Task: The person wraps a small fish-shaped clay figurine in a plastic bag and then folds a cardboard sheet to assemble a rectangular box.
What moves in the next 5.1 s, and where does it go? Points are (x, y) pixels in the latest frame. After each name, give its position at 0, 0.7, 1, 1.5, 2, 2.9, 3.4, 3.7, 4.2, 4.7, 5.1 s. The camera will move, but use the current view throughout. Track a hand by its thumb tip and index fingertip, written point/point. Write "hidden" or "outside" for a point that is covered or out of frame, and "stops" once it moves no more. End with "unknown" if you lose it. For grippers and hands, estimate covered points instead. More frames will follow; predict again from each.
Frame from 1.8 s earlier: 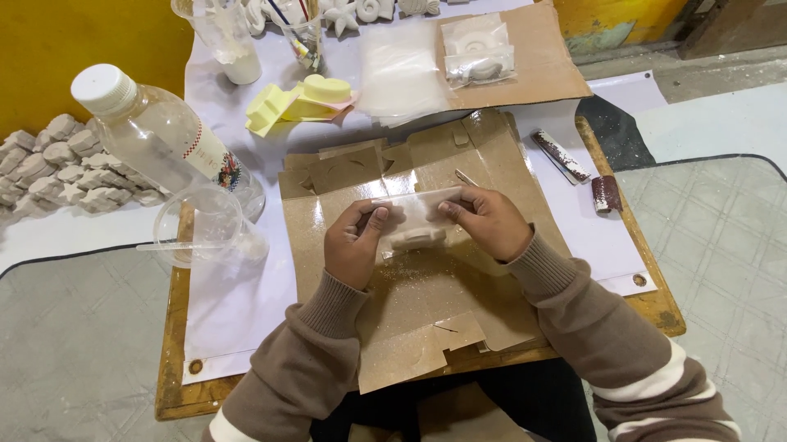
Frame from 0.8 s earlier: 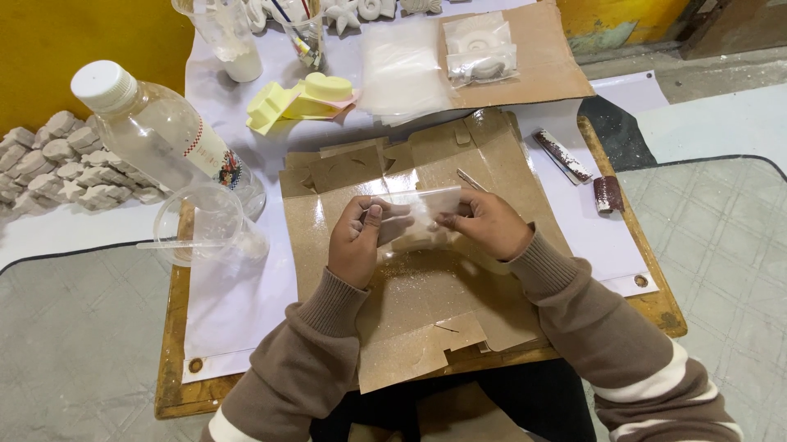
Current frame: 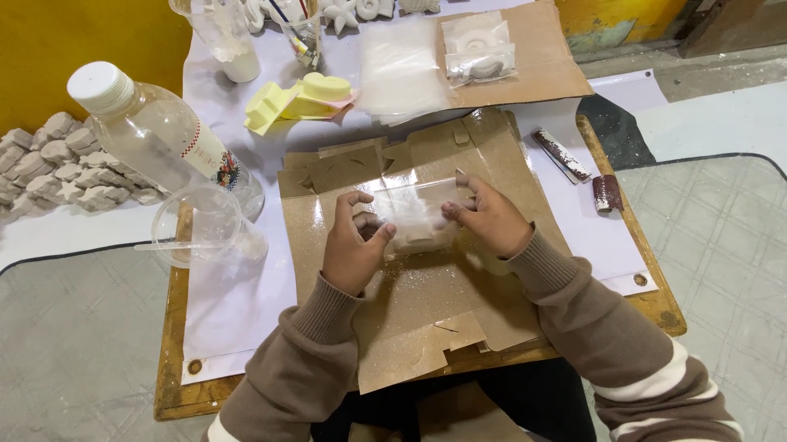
small plastic bag with clay figurine: (416, 219) (412, 224) (412, 230) (413, 231) (410, 228) (409, 227) (412, 231) (411, 235) (422, 243) (412, 223) (444, 163)
left hand: (388, 226)/(366, 198) (392, 222)/(365, 198) (389, 225)/(370, 202) (387, 220)/(370, 205) (377, 214)/(364, 201) (392, 220)/(346, 187) (400, 225)/(386, 198) (381, 220)/(371, 203) (398, 252)/(415, 235) (418, 241)/(397, 200) (355, 196)/(342, 181)
right hand: (443, 214)/(442, 187) (441, 214)/(434, 190) (441, 211)/(440, 204) (443, 208)/(441, 207) (439, 204)/(437, 204) (432, 218)/(425, 217) (428, 224)/(424, 211) (434, 227)/(424, 213) (435, 231)/(424, 230) (432, 238)/(429, 209) (462, 170)/(465, 162)

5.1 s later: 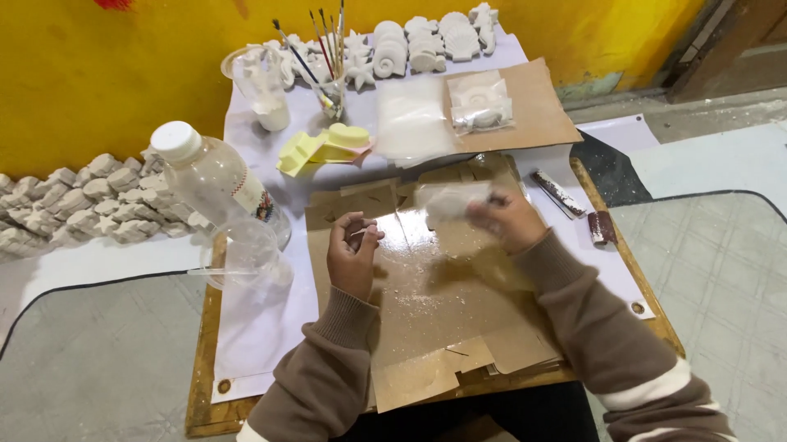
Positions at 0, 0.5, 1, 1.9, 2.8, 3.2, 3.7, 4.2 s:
small plastic bag with clay figurine: (451, 200) (483, 121) stops
clear plastic cup with spoon: (250, 258) (250, 258) (250, 258) (252, 251) (387, 87) (374, 70) (367, 75) (370, 58)
thin wooden stick: (491, 228) (491, 228) (491, 228) (483, 229) (453, 217) stops
left hand: (373, 229)/(361, 215) (362, 230)/(359, 219) (371, 232)/(371, 222) (289, 262)/(265, 279) (313, 247)/(283, 227) (315, 247)/(304, 230) stops
right hand: (468, 206)/(471, 199) (495, 125)/(513, 118) (488, 199)/(491, 190) (472, 227)/(471, 216) (419, 67)/(415, 64) (399, 40)/(395, 53) (381, 32)/(393, 47) (336, 91)/(335, 91)

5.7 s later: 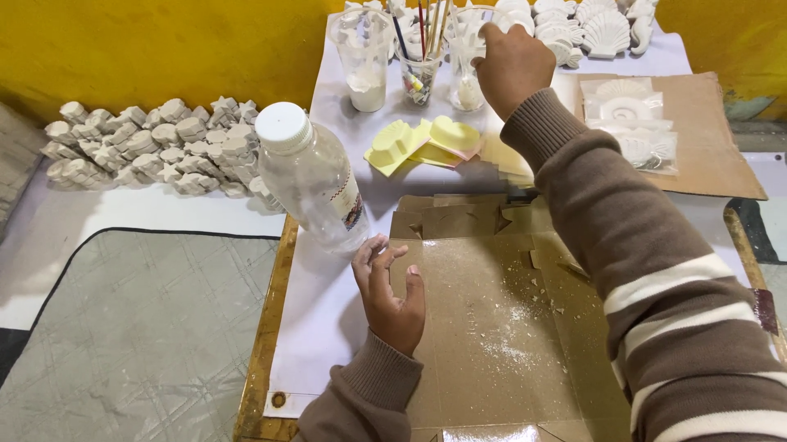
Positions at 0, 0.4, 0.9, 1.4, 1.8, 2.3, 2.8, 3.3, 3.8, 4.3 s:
clear plastic cup with spoon: (470, 64) (482, 77) stops
glossy brown cardboard box blank: (523, 325) (523, 325) (523, 325) (528, 323) (558, 342) outside outside outside outside outside
thin wooden stick: (623, 294) (623, 294) (743, 299) (742, 294) (742, 294) hidden hidden hidden hidden hidden
left hand: (408, 271)/(404, 251) (423, 278)/(418, 257) (415, 307)/(398, 279) (405, 327)/(393, 313) (427, 362)/(407, 304) (710, 297)/(698, 212) (741, 354)/(784, 266) (758, 385)/outside (753, 391)/outside (739, 376)/(777, 304)
right hand: (475, 56)/(486, 33) (567, 175)/(568, 156) (725, 295)/(725, 284) (673, 327)/(691, 310) (724, 366)/(720, 316) outside outside outside outside outside

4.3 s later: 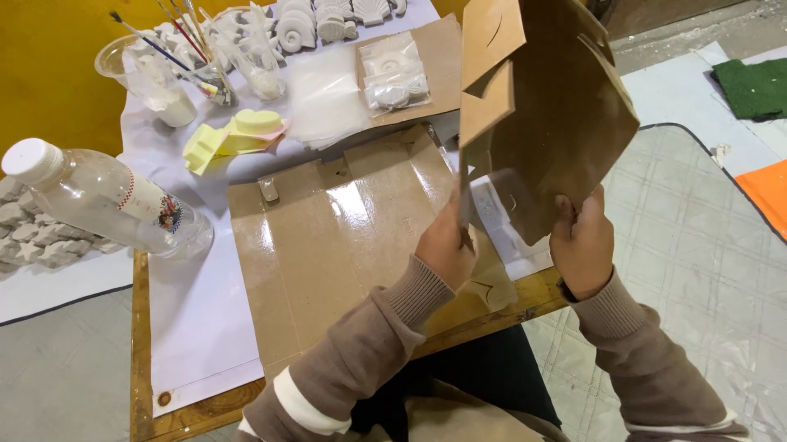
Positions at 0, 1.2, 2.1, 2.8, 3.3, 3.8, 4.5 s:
glossy brown cardboard box blank: (541, 110) (525, 85) (593, 85) (552, 106) (513, 105) (357, 214) (347, 236)
left hand: (460, 230)/(459, 171) (444, 231)/(447, 183) (443, 233)/(453, 160) (447, 226)/(468, 152) (354, 193)/(315, 147) (240, 288)/(236, 260) (362, 360)/(341, 324)
right hand: (567, 203)/(579, 179) (500, 153)/(488, 132) (651, 116)/(654, 118) (583, 163)/(588, 167) (668, 136)/(703, 98) (471, 175)/(478, 134) (432, 189)/(433, 164)

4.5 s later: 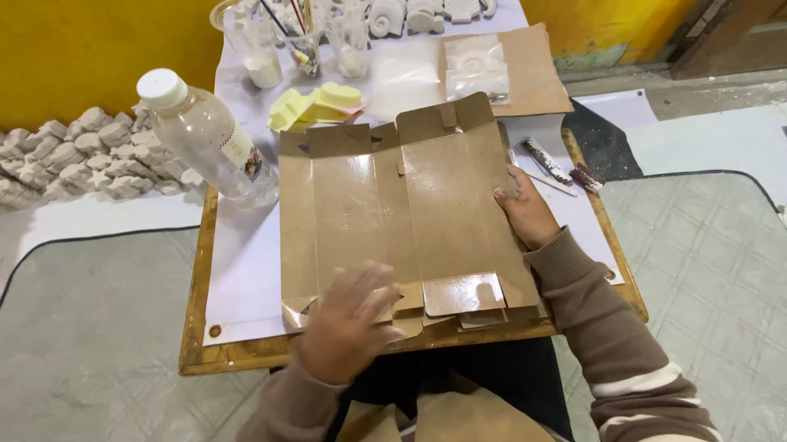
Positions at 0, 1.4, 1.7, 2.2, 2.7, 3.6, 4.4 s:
left hand: (410, 332)/(396, 294) (454, 312)/(459, 291) (446, 294)/(452, 280) (446, 305)/(458, 299) (468, 291)/(471, 265) (473, 274)/(474, 270) (469, 274)/(471, 268)
right hand: (496, 188)/(499, 164) (496, 188)/(495, 171) (512, 198)/(510, 180) (531, 276)/(520, 273) (489, 275)/(482, 273) (495, 307)/(489, 293) (490, 297)/(501, 274)

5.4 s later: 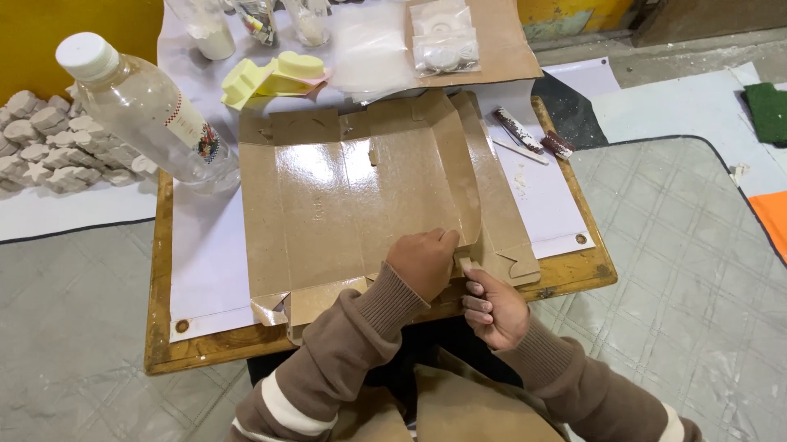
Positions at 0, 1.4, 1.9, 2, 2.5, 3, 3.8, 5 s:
glossy brown cardboard box blank: (360, 203) (365, 204) (364, 204) (363, 203) (362, 206) (362, 206) (361, 209) (363, 250)
left hand: (447, 250)/(449, 248) (463, 261)/(464, 259) (456, 260)/(467, 251) (456, 267)/(473, 257) (452, 260)/(463, 250) (451, 266)/(453, 266) (458, 273)/(458, 263) (441, 344)/(441, 351)
right hand: (466, 266)/(481, 290) (468, 261)/(484, 283) (466, 260)/(482, 278) (467, 264)/(483, 279) (481, 284)/(482, 285) (471, 271)/(466, 273) (472, 264)/(470, 255) (459, 195)/(460, 157)

